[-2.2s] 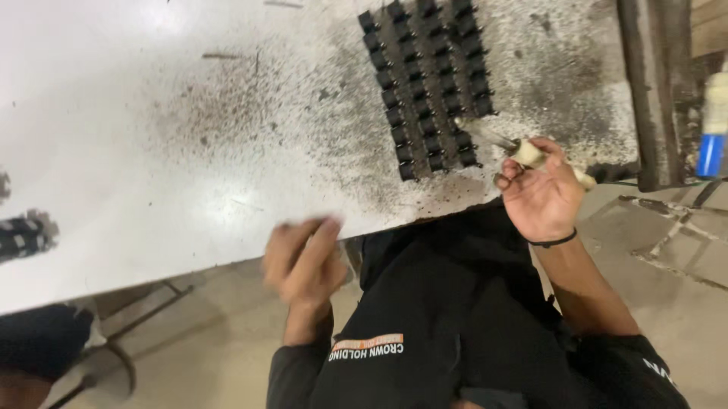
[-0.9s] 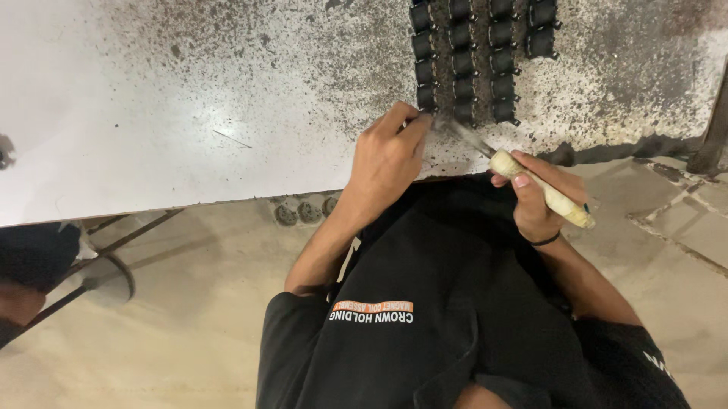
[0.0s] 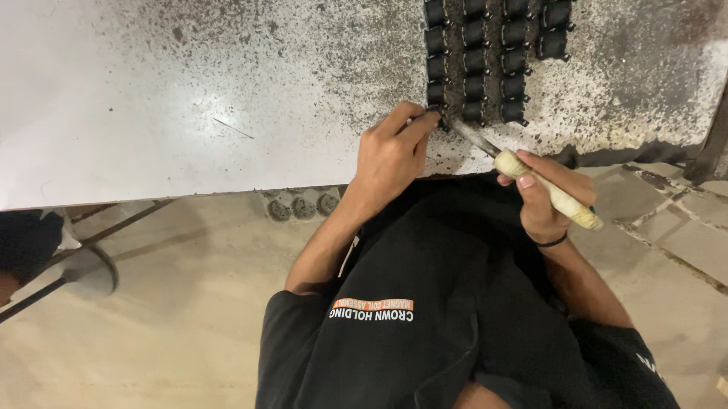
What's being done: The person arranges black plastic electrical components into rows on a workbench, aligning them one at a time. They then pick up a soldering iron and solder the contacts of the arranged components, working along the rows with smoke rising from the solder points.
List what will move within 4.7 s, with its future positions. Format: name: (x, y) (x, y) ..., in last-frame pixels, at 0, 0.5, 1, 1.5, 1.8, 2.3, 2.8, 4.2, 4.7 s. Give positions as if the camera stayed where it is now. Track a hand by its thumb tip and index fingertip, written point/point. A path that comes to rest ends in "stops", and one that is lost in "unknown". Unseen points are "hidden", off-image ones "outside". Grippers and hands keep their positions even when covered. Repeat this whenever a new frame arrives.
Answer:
soldering iron with cream handle: (518, 169) (565, 154) (517, 150) (514, 149) (524, 144) (523, 143) (579, 117) (536, 107) (526, 113)
left hand: (428, 127)/(438, 116) (422, 131)/(432, 119) (419, 108)/(435, 91) (428, 102)/(436, 94) (426, 103)/(436, 94) (430, 97)/(437, 89) (422, 113)/(425, 100) (427, 75)/(436, 65) (431, 72)/(437, 63)
right hand: (530, 171)/(523, 150) (569, 168)/(562, 140) (531, 157)/(523, 136) (524, 154)/(519, 134) (532, 154)/(529, 129) (535, 147)/(530, 125) (592, 128)/(594, 106) (541, 119)/(540, 98) (537, 118)/(536, 97)

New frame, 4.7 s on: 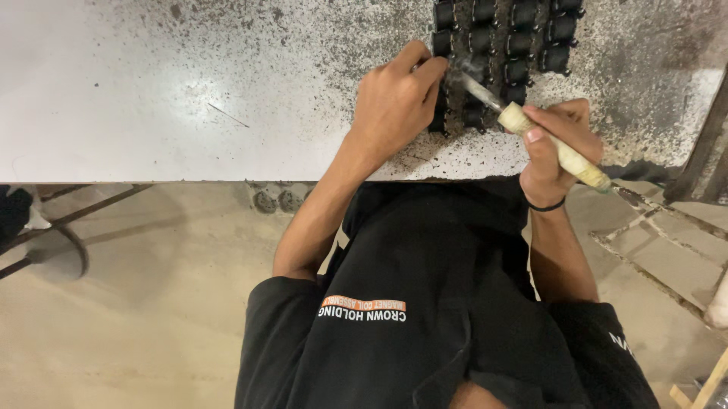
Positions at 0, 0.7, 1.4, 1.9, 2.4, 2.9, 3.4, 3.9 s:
soldering iron with cream handle: (523, 124) (522, 97) (524, 97) (521, 97) (530, 93) (539, 62) stops
left hand: (433, 75)/(440, 67) (418, 50)/(438, 30) (434, 47)/(439, 43) (434, 48)/(441, 40) (438, 41)/(439, 36) outside (432, 18)/(443, 4) (436, 15)/(442, 7)
right hand: (534, 130)/(534, 109) (531, 106)/(533, 83) (538, 104)/(533, 84) (538, 103)/(538, 80) (549, 101)/(548, 77) (548, 69)/(550, 49) (543, 68)/(542, 51) (544, 62)/(545, 46)

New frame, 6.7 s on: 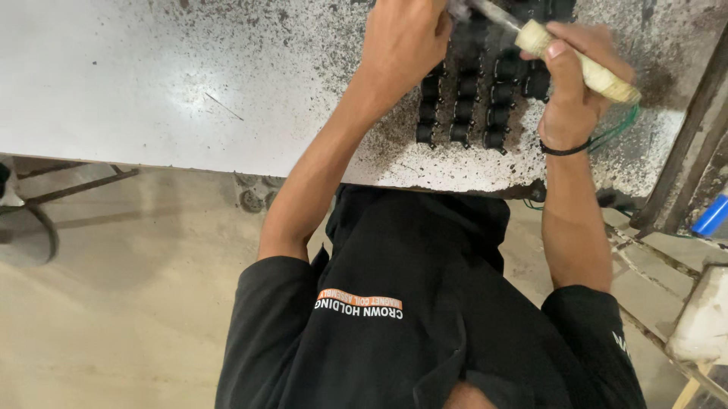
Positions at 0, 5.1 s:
soldering iron with cream handle: (540, 42) outside
left hand: (438, 14)/(439, 4) outside
right hand: (556, 53)/(558, 38) outside

